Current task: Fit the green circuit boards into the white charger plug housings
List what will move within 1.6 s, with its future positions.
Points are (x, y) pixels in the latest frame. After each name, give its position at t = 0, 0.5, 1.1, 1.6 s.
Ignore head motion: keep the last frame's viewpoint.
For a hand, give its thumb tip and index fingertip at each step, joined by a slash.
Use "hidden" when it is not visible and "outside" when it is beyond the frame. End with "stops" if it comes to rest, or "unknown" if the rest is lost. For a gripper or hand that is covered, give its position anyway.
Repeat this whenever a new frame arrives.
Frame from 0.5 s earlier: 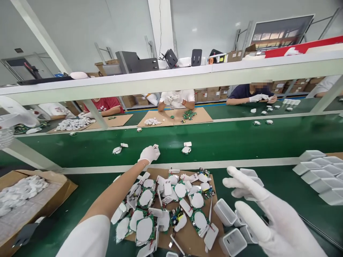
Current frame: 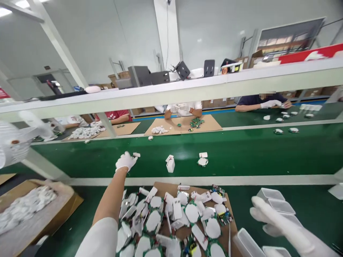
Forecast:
green circuit board with white pad and plug cap: (132, 158) (139, 158) hidden hidden
left hand: (137, 157)/(132, 155) (144, 152)/(148, 151) unknown

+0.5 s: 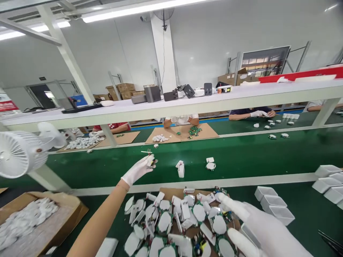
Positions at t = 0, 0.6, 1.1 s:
green circuit board with white pad and plug cap: (151, 161) outside outside
left hand: (152, 157)/(155, 157) outside outside

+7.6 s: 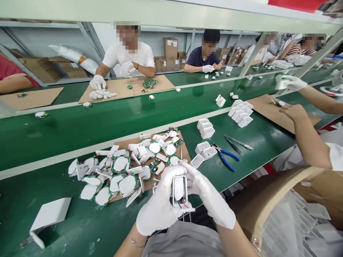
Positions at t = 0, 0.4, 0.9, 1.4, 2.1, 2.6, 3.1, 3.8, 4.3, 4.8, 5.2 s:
green circuit board with white pad and plug cap: (179, 188) (177, 194) (178, 193) (179, 197) (154, 208) (147, 214) (158, 214) (164, 210) (129, 138) (120, 119) (118, 121)
white charger plug housing: (179, 191) (176, 196) (177, 194) (177, 198) (153, 210) (147, 216) (159, 216) (164, 212) (131, 139) (123, 121) (120, 123)
green circuit board with white pad and plug cap: (174, 161) (174, 161) (174, 161) (174, 161) (174, 161) (174, 161) (174, 161) (174, 161) (174, 161) (174, 161) (171, 153)
left hand: (187, 201)/(184, 171) (175, 190)/(181, 173) (170, 187)/(180, 172) (176, 191)/(183, 174) (174, 199)/(170, 179) (180, 217)/(167, 184) (179, 211)/(170, 181) (177, 201)/(173, 179) unknown
right hand: (189, 175)/(178, 161) (188, 190)/(184, 195) (189, 189)/(183, 191) (188, 185)/(187, 185) (163, 197)/(157, 162) (159, 202)/(151, 175) (160, 212)/(159, 167) (193, 178)/(173, 164) (189, 177)/(171, 163) (199, 166)/(188, 161) (166, 153)/(170, 140)

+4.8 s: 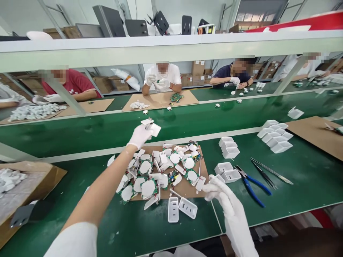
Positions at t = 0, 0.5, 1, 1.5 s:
green circuit board with white pad and plug cap: (152, 128) (152, 131) (154, 137) (154, 137)
white charger plug housing: (154, 130) (154, 133) (154, 139) (154, 139)
green circuit board with white pad and plug cap: (192, 176) (190, 166) (194, 171) (187, 193)
left hand: (156, 127)/(153, 129) (154, 126)/(148, 129) (178, 172)/(180, 162) (182, 192)/(187, 186)
right hand: (219, 188)/(208, 179) (185, 165)/(190, 153) (194, 167)/(190, 155) (194, 204)/(190, 172)

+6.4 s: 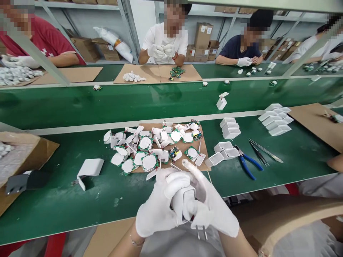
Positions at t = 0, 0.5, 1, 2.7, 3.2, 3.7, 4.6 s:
green circuit board with white pad and plug cap: (188, 203) (186, 197) (185, 194) hidden (179, 212) (187, 214) (183, 201)
white charger plug housing: (182, 204) (182, 197) (182, 196) hidden (174, 213) (181, 215) (179, 203)
right hand: (187, 202)/(182, 161) (182, 186)/(176, 162) (179, 201)/(177, 160) unknown

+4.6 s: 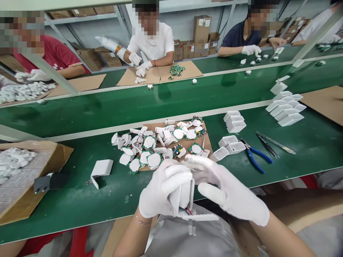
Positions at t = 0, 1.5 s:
green circuit board with white pad and plug cap: (185, 195) (184, 188)
white charger plug housing: (181, 196) (181, 189)
left hand: (193, 206)/(191, 178) (186, 185)/(185, 172)
right hand: (194, 187)/(182, 164) (189, 193)/(169, 165)

